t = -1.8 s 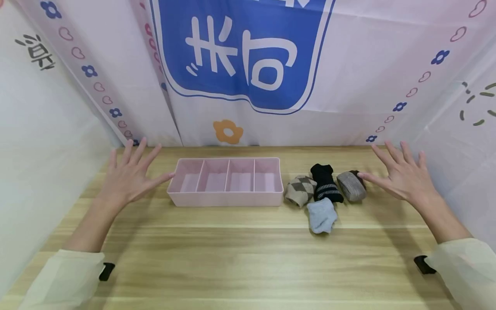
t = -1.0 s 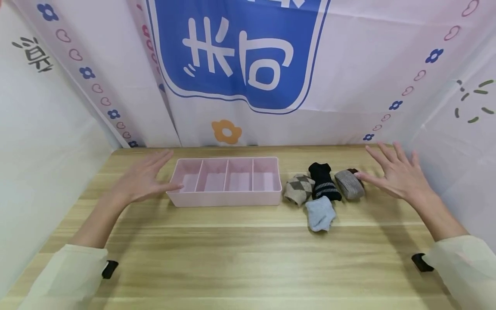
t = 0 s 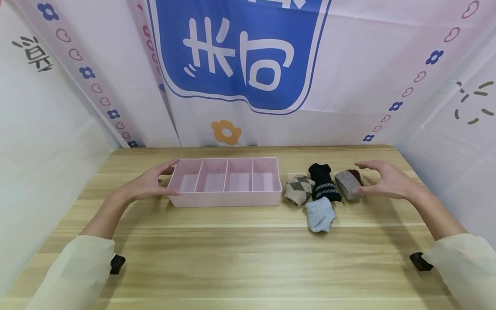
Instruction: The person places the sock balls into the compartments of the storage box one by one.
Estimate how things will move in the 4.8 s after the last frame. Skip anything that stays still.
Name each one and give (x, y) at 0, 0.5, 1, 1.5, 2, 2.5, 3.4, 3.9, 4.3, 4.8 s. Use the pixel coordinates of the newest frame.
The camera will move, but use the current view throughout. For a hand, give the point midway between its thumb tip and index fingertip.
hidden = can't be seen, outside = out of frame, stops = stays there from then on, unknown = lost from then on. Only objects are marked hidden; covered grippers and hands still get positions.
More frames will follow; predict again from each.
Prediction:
gray and brown sock ball: (350, 184) (350, 185) (352, 185) (351, 175) (337, 166) (319, 163) (291, 159) (273, 158) (261, 163) (246, 162)
right hand: (347, 176) (346, 184) (346, 182) (347, 173) (333, 165) (315, 162) (287, 157) (269, 157) (257, 162) (241, 162)

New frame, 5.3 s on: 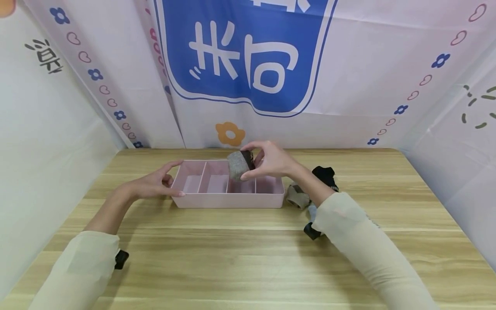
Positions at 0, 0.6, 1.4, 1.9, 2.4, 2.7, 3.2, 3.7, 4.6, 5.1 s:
gray and brown sock ball: (240, 164) (232, 165) (220, 166) (202, 169) (193, 171) (189, 172) (186, 175) (188, 178) stops
right hand: (235, 165) (226, 166) (214, 165) (196, 167) (188, 170) (184, 170) (180, 174) (182, 179) (194, 175) (237, 168)

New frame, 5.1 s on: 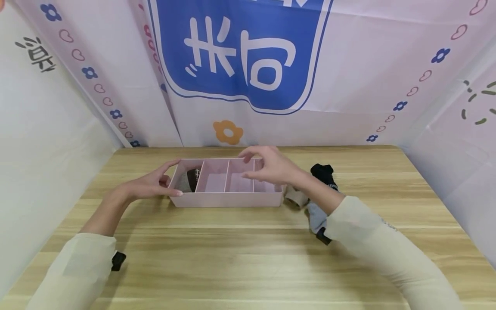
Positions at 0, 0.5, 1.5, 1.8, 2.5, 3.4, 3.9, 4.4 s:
black striped sock ball: (324, 177) (324, 177) (324, 177) (326, 184) (325, 186) (332, 165) (324, 161) (306, 160)
right hand: (234, 167) (283, 162) (324, 180) (321, 183) (320, 183) (329, 163) (321, 158) (304, 157)

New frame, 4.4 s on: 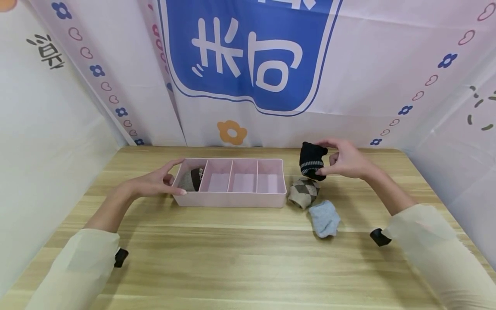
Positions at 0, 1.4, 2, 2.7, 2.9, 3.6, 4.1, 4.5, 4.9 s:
black striped sock ball: (312, 161) (273, 163) (259, 163) (239, 166) (234, 167) (221, 167) (216, 174) (216, 176) (218, 178)
right hand: (309, 159) (269, 160) (254, 161) (234, 163) (228, 164) (215, 164) (210, 170) (209, 174) (210, 178)

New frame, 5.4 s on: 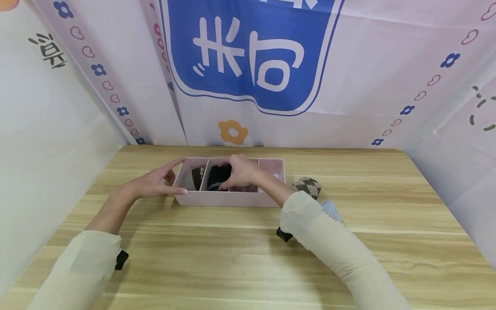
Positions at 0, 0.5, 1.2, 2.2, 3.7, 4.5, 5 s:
beige argyle sock ball: (306, 187) (306, 187) (306, 187) (305, 190) (309, 185) (297, 170) (280, 166)
right hand: (213, 176) (230, 166) (268, 161) (298, 189) (301, 184) (290, 168) (274, 166)

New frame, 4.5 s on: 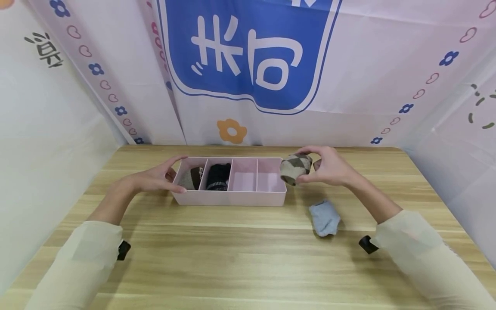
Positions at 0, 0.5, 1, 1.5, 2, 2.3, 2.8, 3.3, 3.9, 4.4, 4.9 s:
beige argyle sock ball: (296, 169) (279, 166) (263, 166) (248, 168) (243, 174) (244, 176) stops
right hand: (289, 168) (273, 166) (257, 166) (241, 169) (236, 173) (237, 177) (237, 179) (250, 171) (286, 177) (312, 193) (320, 215)

